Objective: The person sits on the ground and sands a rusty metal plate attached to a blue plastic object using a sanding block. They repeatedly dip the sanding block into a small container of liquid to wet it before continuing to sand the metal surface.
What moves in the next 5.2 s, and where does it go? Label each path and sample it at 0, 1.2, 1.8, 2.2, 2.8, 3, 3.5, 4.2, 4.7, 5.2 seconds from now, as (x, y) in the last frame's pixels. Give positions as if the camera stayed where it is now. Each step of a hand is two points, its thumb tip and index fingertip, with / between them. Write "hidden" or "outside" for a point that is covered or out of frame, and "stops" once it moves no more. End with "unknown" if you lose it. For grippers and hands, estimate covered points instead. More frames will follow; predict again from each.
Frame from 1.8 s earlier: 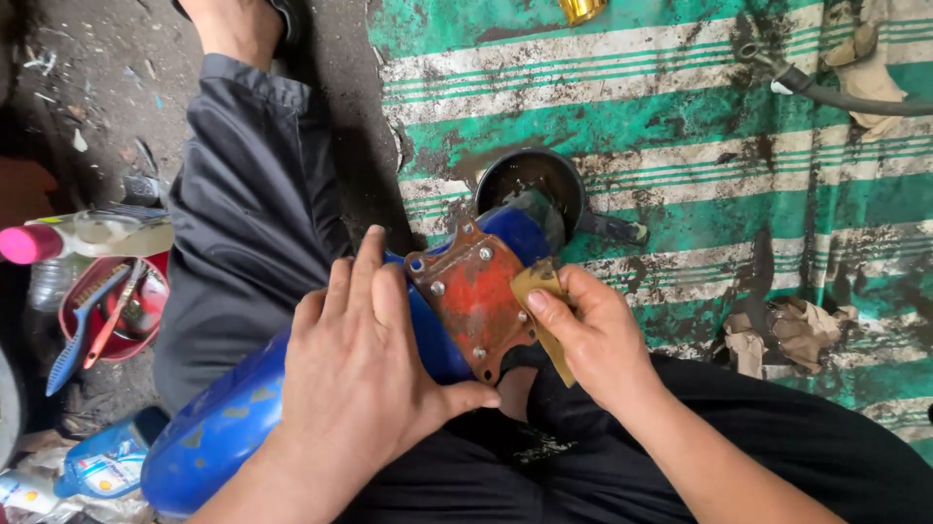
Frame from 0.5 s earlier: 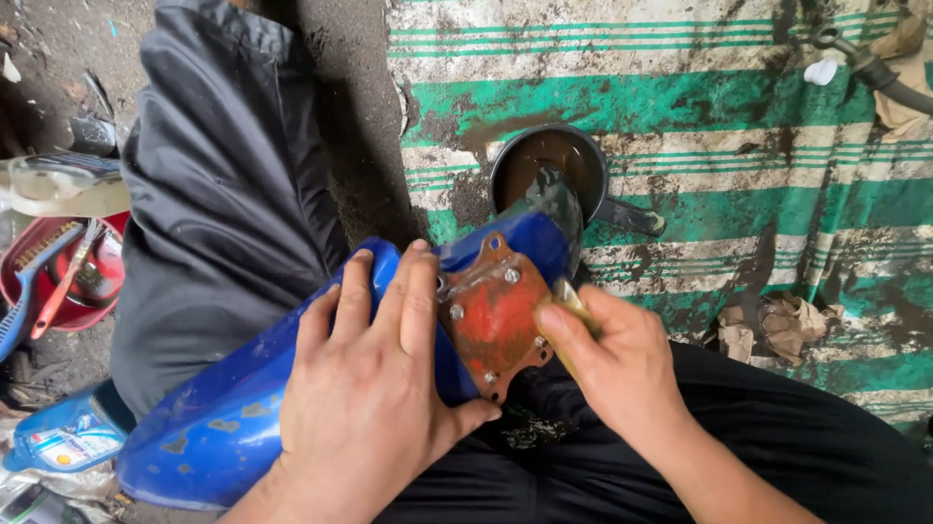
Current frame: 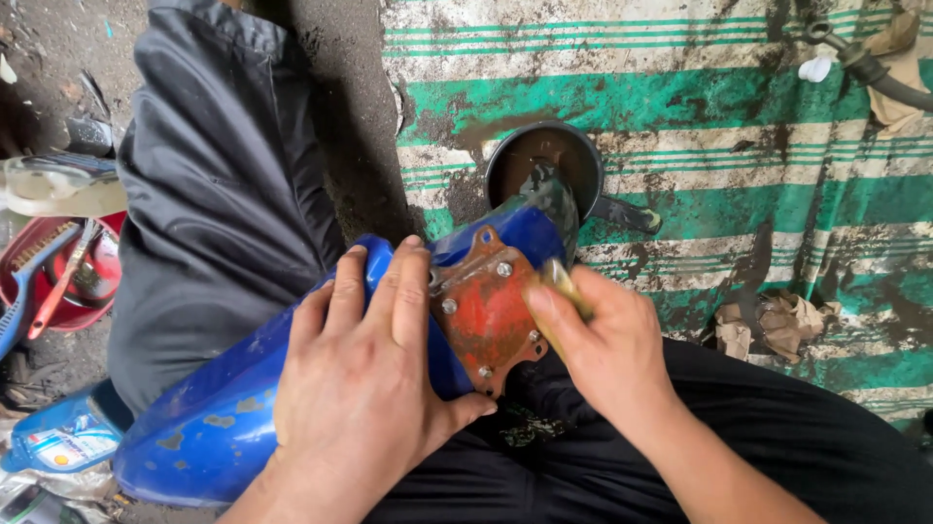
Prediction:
yellow-backed sandpaper piece: (561, 288) (547, 268) (606, 322) (635, 235) (645, 202) (614, 214) (553, 289) (581, 311) (561, 288) (572, 283)
right hand: (538, 300)/(552, 322) (525, 280)/(548, 307) (597, 315)/(586, 306) (646, 262)/(670, 235) (652, 244)/(655, 264) (617, 266)/(624, 264) (565, 328)/(554, 300) (571, 301)/(573, 290) (539, 278)/(567, 278) (547, 290)/(555, 292)

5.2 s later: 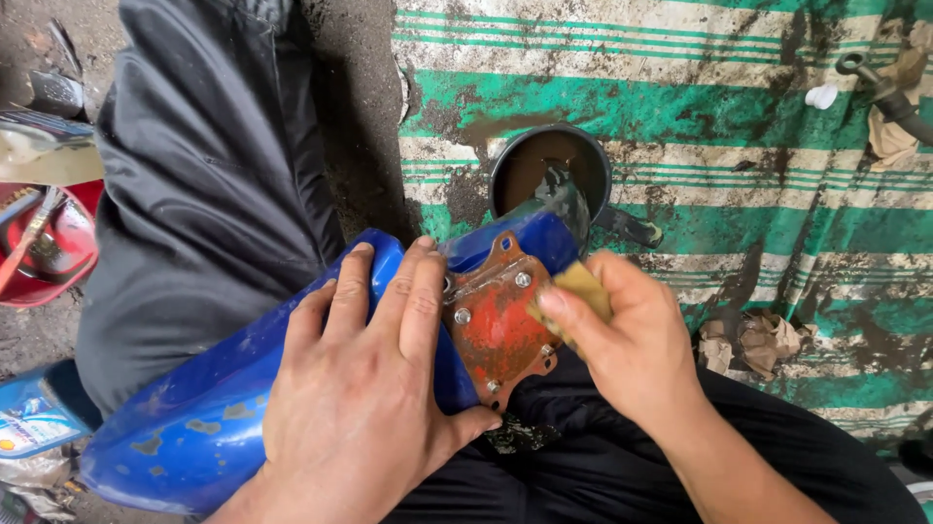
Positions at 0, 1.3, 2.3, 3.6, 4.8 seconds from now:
yellow-backed sandpaper piece: (574, 298) (576, 317) (569, 282) (555, 296) (555, 302)
right hand: (549, 304)/(556, 306) (548, 327)/(566, 336) (544, 288)/(565, 293) (516, 317)/(564, 264) (510, 319)/(536, 227)

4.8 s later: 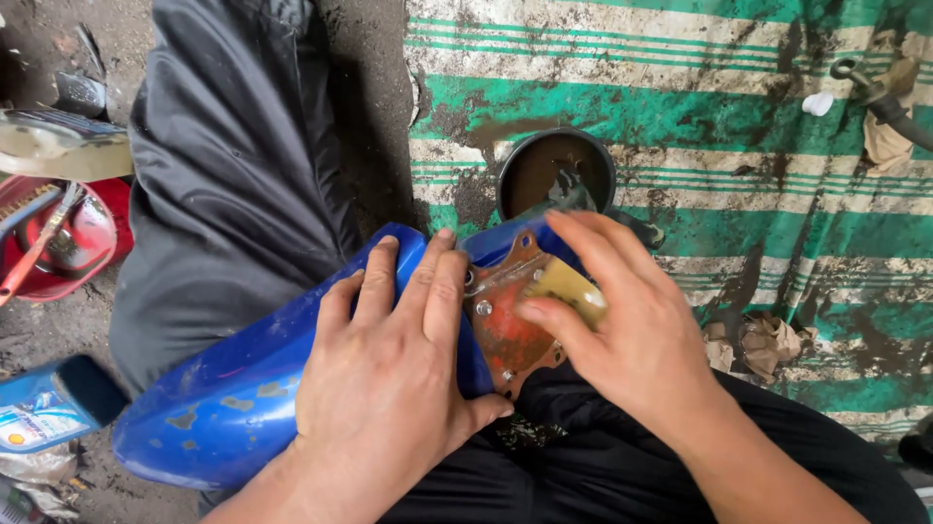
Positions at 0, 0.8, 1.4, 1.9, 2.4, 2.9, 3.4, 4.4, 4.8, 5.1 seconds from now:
blue plastic fender with rusty metal plate: (366, 358) (366, 354) (368, 350) (366, 350) (353, 350) (367, 340) (338, 364) (350, 355) (357, 353) (359, 355)
yellow-backed sandpaper piece: (569, 293) (531, 275) (578, 300) (618, 290) (558, 152) (552, 190) (541, 262) (637, 216) (539, 151) (551, 146)
left hand: (495, 407)/(451, 251) (495, 406)/(454, 251) (495, 400)/(451, 242) (503, 399)/(454, 240) (487, 407)/(442, 244) (489, 400)/(441, 231) (503, 390)/(447, 235) (496, 387)/(445, 231) (492, 394)/(439, 233) (494, 391)/(428, 225)
right hand: (524, 308)/(552, 220) (490, 290)/(516, 191) (539, 317)/(564, 220) (650, 276)/(638, 241) (569, 154)/(566, 142) (556, 166)/(559, 164) (546, 262)/(559, 225) (628, 209)/(621, 206) (548, 156)/(547, 149) (554, 159)/(556, 156)

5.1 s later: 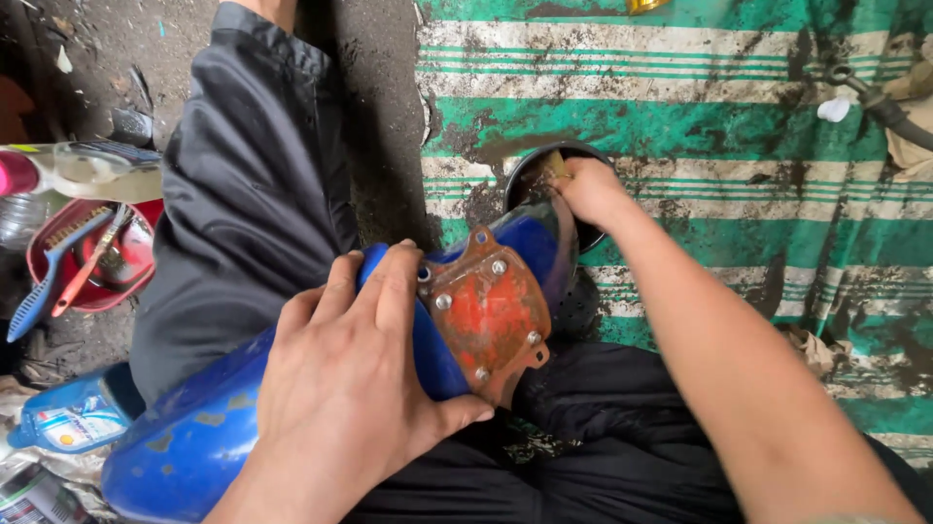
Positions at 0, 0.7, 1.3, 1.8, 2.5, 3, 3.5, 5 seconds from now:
yellow-backed sandpaper piece: (555, 170) (562, 296) (507, 342) (553, 305) (520, 330) (527, 336) (492, 355) (531, 310)
right hand: (558, 182)/(561, 179) (548, 330)/(571, 298) (502, 366)/(556, 342) (543, 331)/(596, 309) (511, 359)/(584, 339) (515, 357)/(579, 350) (482, 384)/(533, 362) (513, 345)/(593, 322)

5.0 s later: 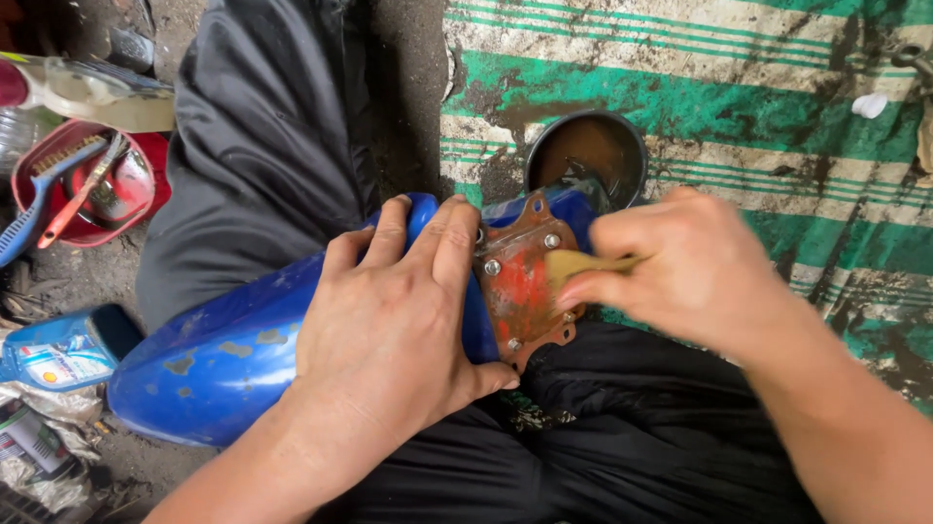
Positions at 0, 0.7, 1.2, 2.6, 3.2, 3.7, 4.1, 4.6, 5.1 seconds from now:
yellow-backed sandpaper piece: (577, 268) (624, 244) (569, 157) (606, 269) (529, 305) (573, 280) (684, 188) (698, 211) (600, 295)
right hand: (554, 303)/(642, 285) (606, 267)/(650, 274) (571, 153)/(577, 145) (576, 299)/(628, 276) (511, 322)/(563, 297) (545, 314)/(607, 282) (714, 225)/(700, 171) (734, 225)/(772, 164) (580, 288)/(581, 256)

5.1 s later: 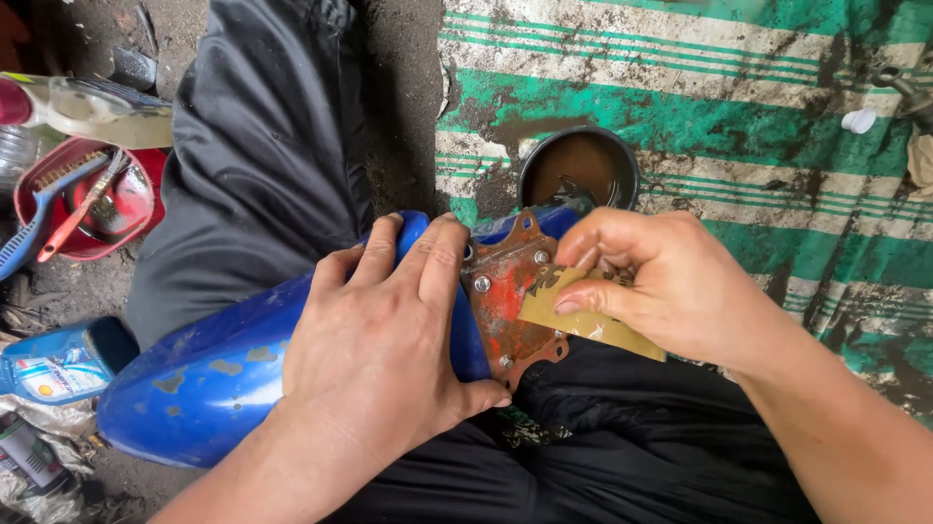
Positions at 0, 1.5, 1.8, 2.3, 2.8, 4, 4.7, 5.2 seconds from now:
yellow-backed sandpaper piece: (586, 313) (533, 319) (572, 309) (523, 321) (524, 316) (535, 319) (515, 313) (530, 315)
right hand: (567, 306)/(567, 274) (523, 326)/(564, 311) (566, 314)/(603, 306) (514, 331)/(550, 320) (516, 325)/(556, 313) (528, 327)/(568, 316) (506, 322)/(546, 316) (522, 321)/(565, 313)

